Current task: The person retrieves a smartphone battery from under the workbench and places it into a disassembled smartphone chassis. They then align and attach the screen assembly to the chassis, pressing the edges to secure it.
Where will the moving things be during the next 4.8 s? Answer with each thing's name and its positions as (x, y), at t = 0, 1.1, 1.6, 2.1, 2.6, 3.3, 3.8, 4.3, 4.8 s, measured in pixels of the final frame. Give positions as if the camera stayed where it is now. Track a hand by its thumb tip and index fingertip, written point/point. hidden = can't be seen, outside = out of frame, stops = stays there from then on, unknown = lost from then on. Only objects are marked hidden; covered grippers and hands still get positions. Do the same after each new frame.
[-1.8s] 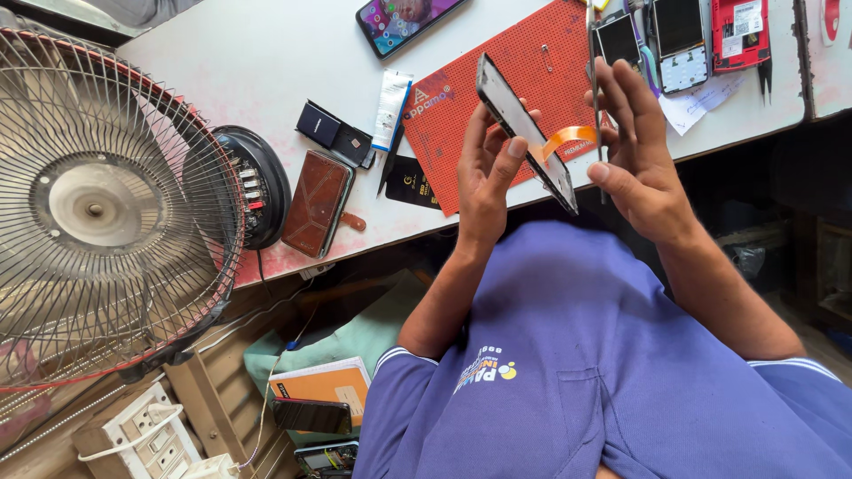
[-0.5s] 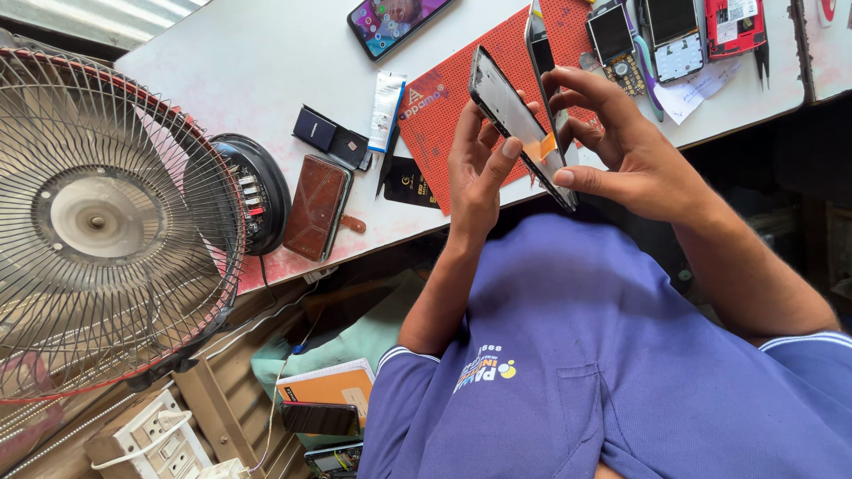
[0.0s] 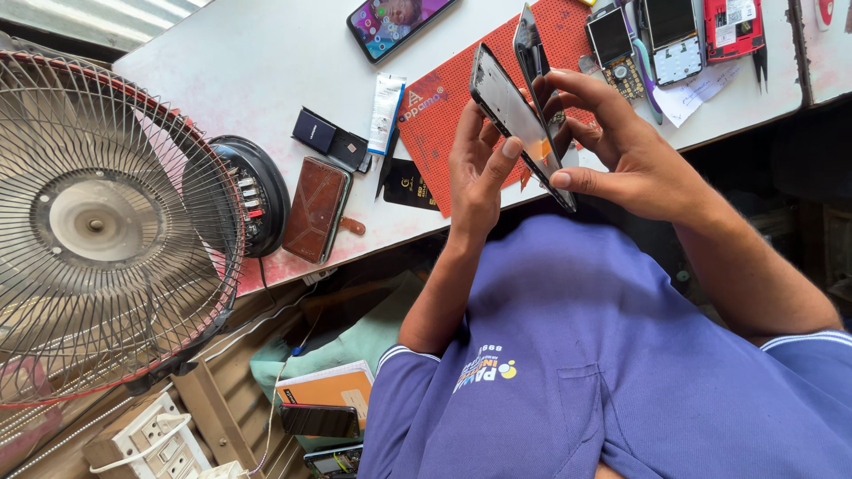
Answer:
smartphone chassis with circuit board: (519, 125) (521, 116) (525, 119) (527, 116) (548, 113) (578, 110) (603, 99) (603, 105) (586, 107)
black screen assembly with orange flex cable: (541, 93) (538, 99) (538, 103) (542, 107) (560, 108) (599, 110) (631, 98) (628, 105) (608, 105)
left hand: (519, 144)/(504, 92) (521, 139)/(505, 81) (525, 140)/(509, 79) (530, 137)/(512, 80) (543, 140)/(522, 70) (529, 153)/(540, 124) (585, 201)/(577, 190) (577, 187)/(590, 174) (567, 194)/(571, 180)
right hand: (553, 182)/(552, 78) (554, 186)/(548, 80) (555, 189)/(546, 84) (558, 191)/(546, 90) (575, 191)/(576, 74) (596, 187)/(601, 70) (616, 172)/(624, 50) (615, 174)/(621, 56) (605, 187)/(607, 70)

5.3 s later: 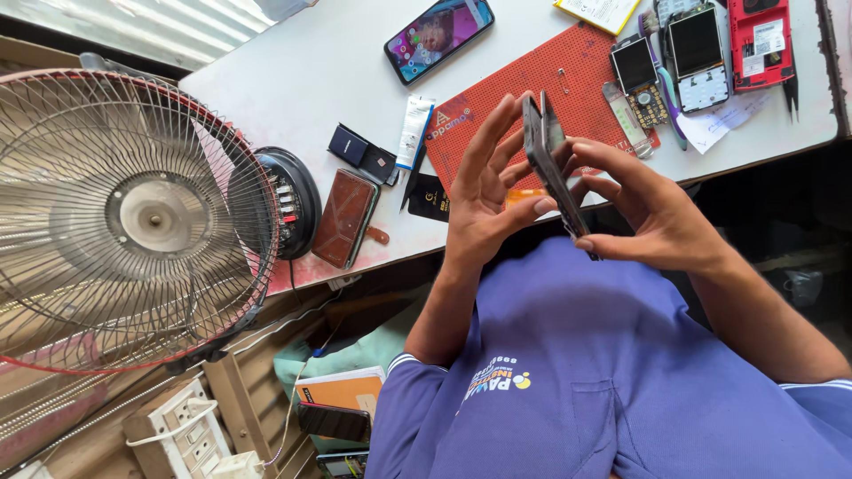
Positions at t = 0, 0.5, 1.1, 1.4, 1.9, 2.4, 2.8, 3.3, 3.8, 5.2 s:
smartphone chassis with circuit board: (551, 173) (546, 187) (546, 189) (547, 189) (562, 197) (563, 199) (563, 188) (563, 189) (560, 188) (523, 189)
black screen assembly with orange flex cable: (564, 169) (559, 180) (562, 181) (566, 183) (575, 191) (576, 194) (563, 185) (563, 186) (560, 185) (523, 189)
left hand: (550, 206)/(506, 105) (552, 215)/(527, 134) (556, 217)/(533, 132) (558, 222)/(525, 121) (559, 230)/(532, 121) (558, 235)/(539, 119) (546, 182)/(524, 126) (527, 156)/(521, 122) (514, 153)/(516, 125) (444, 148)/(449, 123)
right hand: (581, 249)/(574, 149) (577, 264)/(566, 187) (579, 261)/(565, 192) (580, 261)/(565, 197) (586, 267)/(571, 207) (585, 269)/(569, 209) (573, 239)/(548, 198) (573, 232)/(543, 199) (569, 233)/(553, 182) (602, 209)/(602, 181)

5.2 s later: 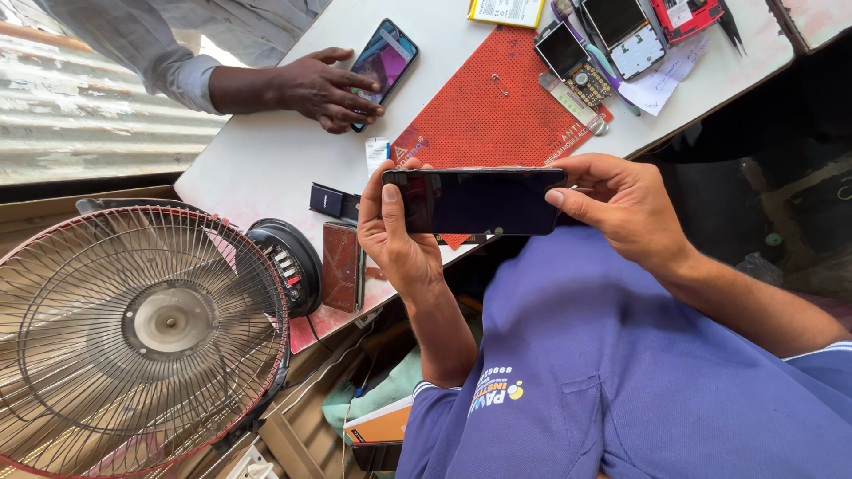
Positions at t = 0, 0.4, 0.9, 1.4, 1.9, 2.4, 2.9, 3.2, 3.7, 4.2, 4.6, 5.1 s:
smartphone chassis with circuit board: (474, 202) (483, 188) (483, 163) (486, 167) (470, 154) (545, 234) (555, 234) (567, 237) (577, 238) (584, 245) (590, 240) (600, 239)
left hand: (388, 188)/(387, 164) (392, 201)/(388, 174) (454, 181)/(440, 145) (460, 177)/(451, 144) (464, 190)/(422, 161) (530, 211)/(527, 181) (545, 203)/(541, 209) (561, 211)/(547, 223) (565, 219)/(563, 217) (575, 227)/(573, 223) (583, 229)/(582, 219) (589, 230)/(587, 225)
right hand: (555, 199)/(549, 171) (555, 197)/(557, 170) (544, 205)/(543, 207) (559, 180)/(563, 184) (562, 150)/(557, 102) (565, 177)/(548, 158) (568, 194)/(559, 167) (577, 206)/(578, 176) (588, 211)/(593, 187) (600, 220)/(601, 194) (613, 216)/(609, 188) (618, 222)/(613, 193)

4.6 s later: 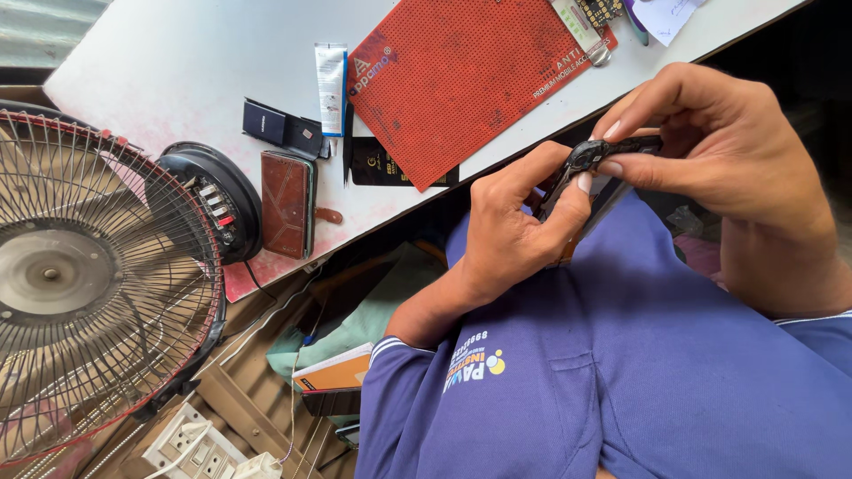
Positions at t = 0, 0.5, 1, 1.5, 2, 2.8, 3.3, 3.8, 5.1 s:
smartphone chassis with circuit board: (588, 194) (600, 194) (602, 183) (633, 180) (545, 281) (574, 270) (517, 264) (511, 149) (523, 121)
left hand: (584, 180)/(583, 169) (590, 182)/(587, 176) (597, 183)/(593, 178) (623, 193)/(619, 171) (579, 253)/(586, 246) (577, 273)/(589, 253) (548, 218)/(551, 218) (376, 141)/(427, 82) (489, 141)/(505, 113)
right hand: (617, 167)/(619, 133) (623, 175)/(623, 139) (631, 168)/(624, 134) (651, 167)/(635, 132) (617, 249)/(603, 213) (615, 272)/(605, 235) (587, 231)/(583, 175) (582, 153)/(583, 90) (524, 146)/(507, 128)

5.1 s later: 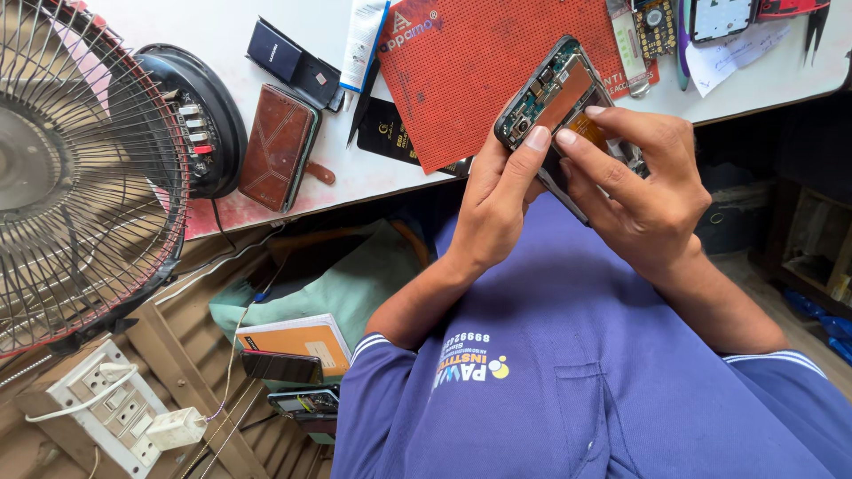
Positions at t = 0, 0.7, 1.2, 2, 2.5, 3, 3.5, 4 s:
smartphone chassis with circuit board: (572, 130) (577, 133) (566, 131) (580, 138) (562, 153) (570, 171) (578, 188) (591, 213)
black screen assembly with orange flex cable: hidden hidden hidden hidden hidden (574, 157) (579, 182) (590, 206)
left hand: (531, 141)/(552, 118) (541, 142)/(563, 124) (547, 143)/(547, 100) (566, 155)/(561, 101) (556, 141)/(553, 87) (577, 176)/(559, 139) (575, 199)/(574, 164) (577, 207)/(586, 185)
right hand: (566, 155)/(563, 133) (567, 153)/(567, 133) (572, 154)/(578, 126) (582, 145)/(589, 126) (591, 147)/(601, 116) (581, 180)/(599, 131) (585, 190)/(607, 147) (589, 204)/(612, 168)

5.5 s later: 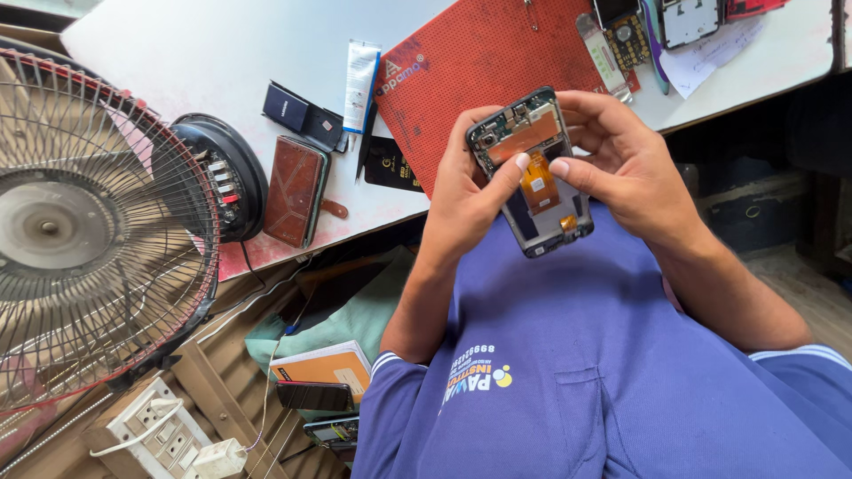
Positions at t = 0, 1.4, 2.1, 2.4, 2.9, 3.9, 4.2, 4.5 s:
smartphone chassis with circuit board: (531, 173) (539, 149) (541, 150) (539, 149) (543, 151) (536, 170) stops
left hand: (527, 160)/(512, 114) (527, 152)/(527, 143) (529, 150)/(528, 147) (529, 145)/(527, 146) (533, 144)/(530, 147) (527, 158)/(530, 147) (523, 159)/(528, 143) (519, 150)/(514, 128)
right hand: (558, 169)/(556, 108) (544, 149)/(570, 92) (550, 140)/(569, 98) (547, 139)/(567, 100) (550, 138)/(571, 102) (562, 133)/(564, 107) (564, 135)/(563, 110) (564, 140)/(562, 115)

